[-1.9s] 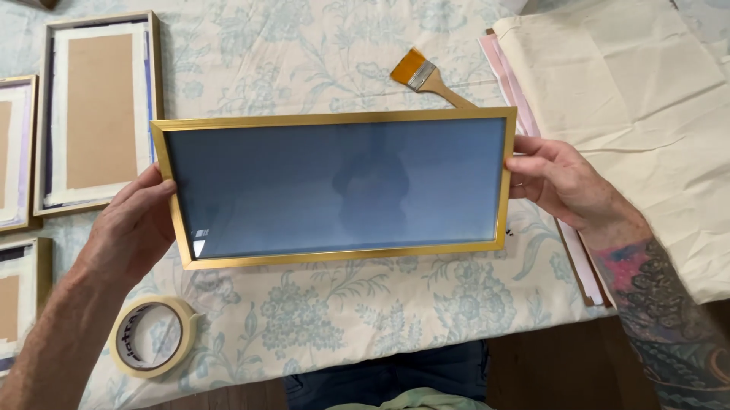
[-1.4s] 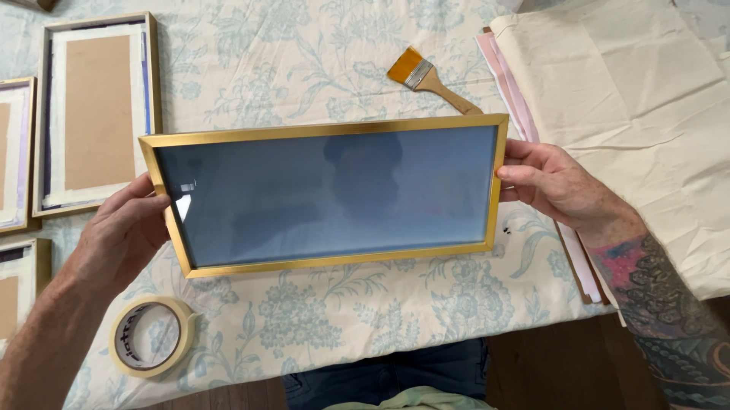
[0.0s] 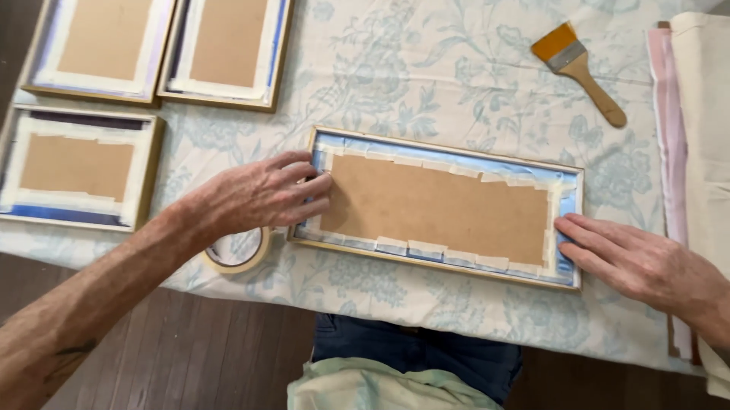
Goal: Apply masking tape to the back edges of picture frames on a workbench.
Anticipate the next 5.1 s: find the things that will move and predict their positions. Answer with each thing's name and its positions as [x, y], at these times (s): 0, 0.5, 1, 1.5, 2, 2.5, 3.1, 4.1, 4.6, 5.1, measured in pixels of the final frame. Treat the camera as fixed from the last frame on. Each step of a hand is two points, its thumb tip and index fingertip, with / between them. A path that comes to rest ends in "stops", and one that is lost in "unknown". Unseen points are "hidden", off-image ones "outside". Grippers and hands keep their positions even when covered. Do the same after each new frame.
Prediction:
roll of masking tape: [236, 241] [236, 241] [335, 276] [400, 277] [466, 239] [521, 187] [503, 177] [496, 177] stops
left hand: [285, 196]/[327, 193] [246, 280]/[238, 248] [332, 327]/[288, 264] [370, 309]/[360, 287] [319, 219]/[315, 210] [317, 139]/[319, 142] [319, 141]/[320, 143] [315, 143]/[321, 135] stops
right hand: [597, 251]/[564, 240] [501, 308]/[481, 274] [324, 336]/[324, 275] [399, 338]/[385, 290] [426, 241]/[412, 182] [464, 183]/[475, 186] [430, 163]/[471, 185] [425, 164]/[450, 172] stops

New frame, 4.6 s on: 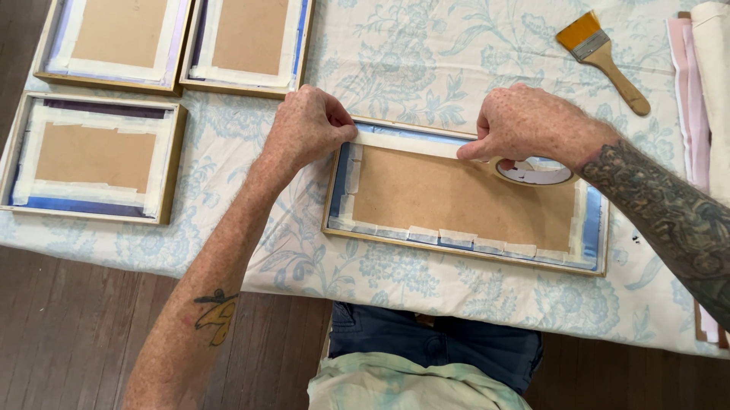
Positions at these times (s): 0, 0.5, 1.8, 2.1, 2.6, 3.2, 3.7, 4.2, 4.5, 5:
roll of masking tape: [533, 166] [534, 166] [544, 182] [628, 199] [633, 209] [704, 178] [686, 190] [694, 198] [674, 202] [673, 206]
left hand: [349, 133]/[354, 126] [348, 132]/[353, 125] [382, 179]/[363, 141] [376, 180]/[369, 139] [377, 180]/[370, 141] [378, 181]/[371, 141] [378, 181]/[371, 141] [378, 180]/[369, 139] [378, 178]/[371, 141] [378, 182]/[366, 144]
right hand: [466, 156]/[487, 161] [466, 154]/[486, 159] [508, 151]/[462, 139] [560, 174]/[546, 185] [597, 176]/[553, 179] [653, 179]/[647, 186] [637, 175]/[623, 173] [602, 170]/[649, 189] [593, 176]/[625, 184] [590, 179]/[623, 188]

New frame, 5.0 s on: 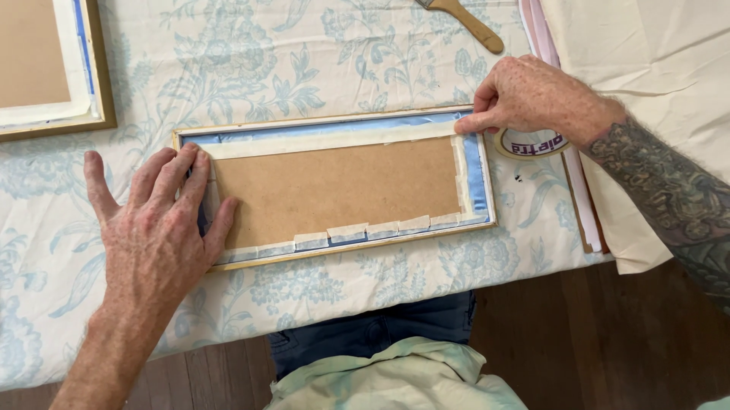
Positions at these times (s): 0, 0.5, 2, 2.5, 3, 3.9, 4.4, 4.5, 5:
roll of masking tape: [533, 139] [530, 139] [517, 140] [513, 139] [515, 137] [529, 140] [523, 142] [525, 138] [519, 142]
left hand: [233, 197]/[202, 158] [232, 197]/[200, 157] [400, 182]/[360, 172] [456, 177]/[442, 129] [486, 194]/[444, 123] [277, 208]/[220, 155] [365, 177]/[344, 127] [435, 176]/[447, 135] [440, 154]/[456, 115]
right hand: [459, 130]/[489, 131] [457, 130]/[488, 133] [448, 134]/[478, 123] [447, 132]/[476, 119] [453, 131]/[474, 120] [456, 134]/[486, 128] [453, 135]/[482, 126] [456, 132]/[483, 119] [465, 123]/[470, 120]

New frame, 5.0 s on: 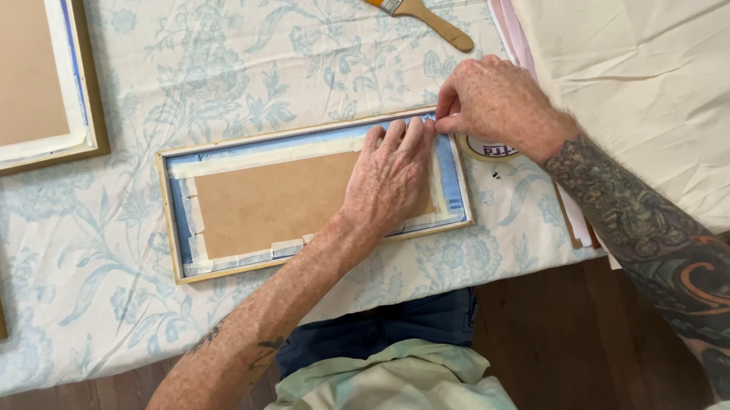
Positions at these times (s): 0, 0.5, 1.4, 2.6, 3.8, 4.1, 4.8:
long gold picture frame with blue insert: [315, 192] [315, 192] [302, 202] [315, 222] stops
roll of masking tape: [494, 140] [511, 131] [576, 206] [363, 99] [418, 98] stops
left hand: [415, 157]/[426, 118] [421, 160]/[422, 142] [329, 104]/[314, 121] [291, 67]/[299, 76] [260, 95]/[264, 94] [256, 97]/[267, 93] [263, 99]/[264, 94]
right hand: [439, 126]/[444, 122] [432, 133]/[444, 142] [570, 177]/[563, 143] [321, 98]/[309, 80] [345, 89]/[383, 101] [343, 92]/[380, 97] [347, 96]/[379, 94]

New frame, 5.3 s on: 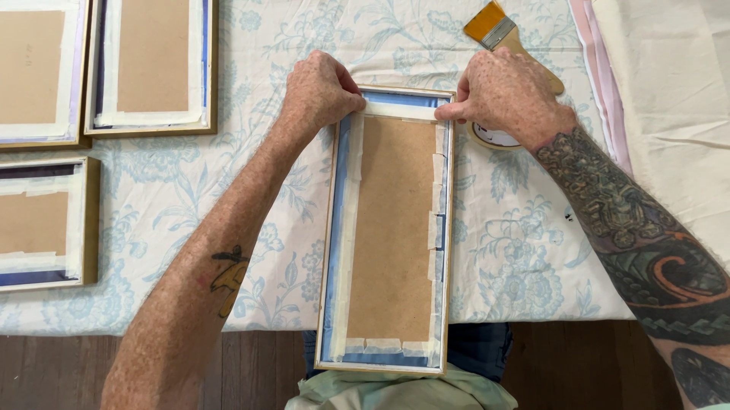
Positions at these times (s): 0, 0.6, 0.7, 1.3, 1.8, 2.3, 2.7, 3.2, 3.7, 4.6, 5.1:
roll of masking tape: [501, 126] [497, 125] [496, 124] [499, 125] [499, 127] [498, 124] [499, 122] [502, 128] [495, 132] [516, 167] [531, 191]
left hand: [355, 106]/[358, 101] [353, 105]/[352, 97] [330, 103]/[353, 95] [394, 158]/[366, 103] [395, 157]/[362, 100] [413, 160]/[363, 111] [454, 163]/[429, 118] [459, 173]/[431, 108] [457, 173]/[427, 109] [456, 169]/[427, 116] [452, 168]/[440, 106]
right hand: [437, 116]/[466, 117] [434, 115]/[465, 113] [433, 115]/[465, 115] [433, 118]/[467, 118] [436, 117]/[467, 113] [431, 116]/[471, 116] [436, 116]/[464, 117] [449, 113]/[464, 113] [437, 112]/[462, 113] [430, 127]/[446, 126] [487, 147]/[496, 142]

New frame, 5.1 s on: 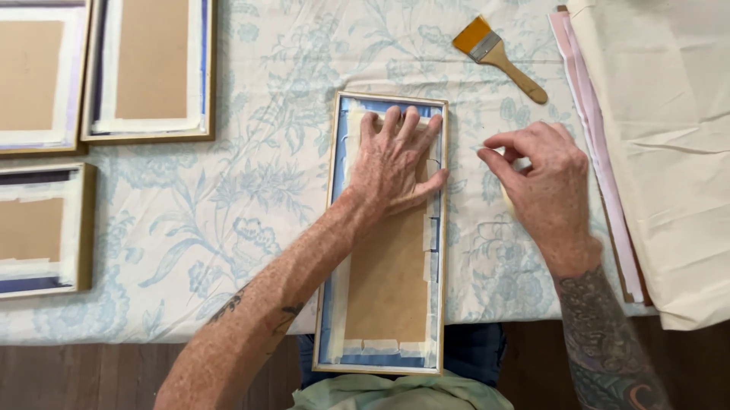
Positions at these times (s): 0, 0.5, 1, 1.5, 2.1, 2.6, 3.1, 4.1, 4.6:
left hand: [445, 173]/[433, 114] [423, 170]/[403, 131] [351, 161]/[344, 126] [348, 161]/[345, 131] [345, 161]/[344, 131] [368, 157]/[350, 112] [402, 155]/[363, 111] [341, 157]/[349, 121] [344, 156]/[345, 121]
right hand: [478, 151]/[487, 147] [467, 189]/[470, 170] [450, 126]/[452, 126] [403, 119]/[412, 128] [353, 107]/[368, 113] [368, 122]/[358, 120] [444, 151]/[437, 119] [356, 136]/[364, 141] [343, 203]/[354, 207]

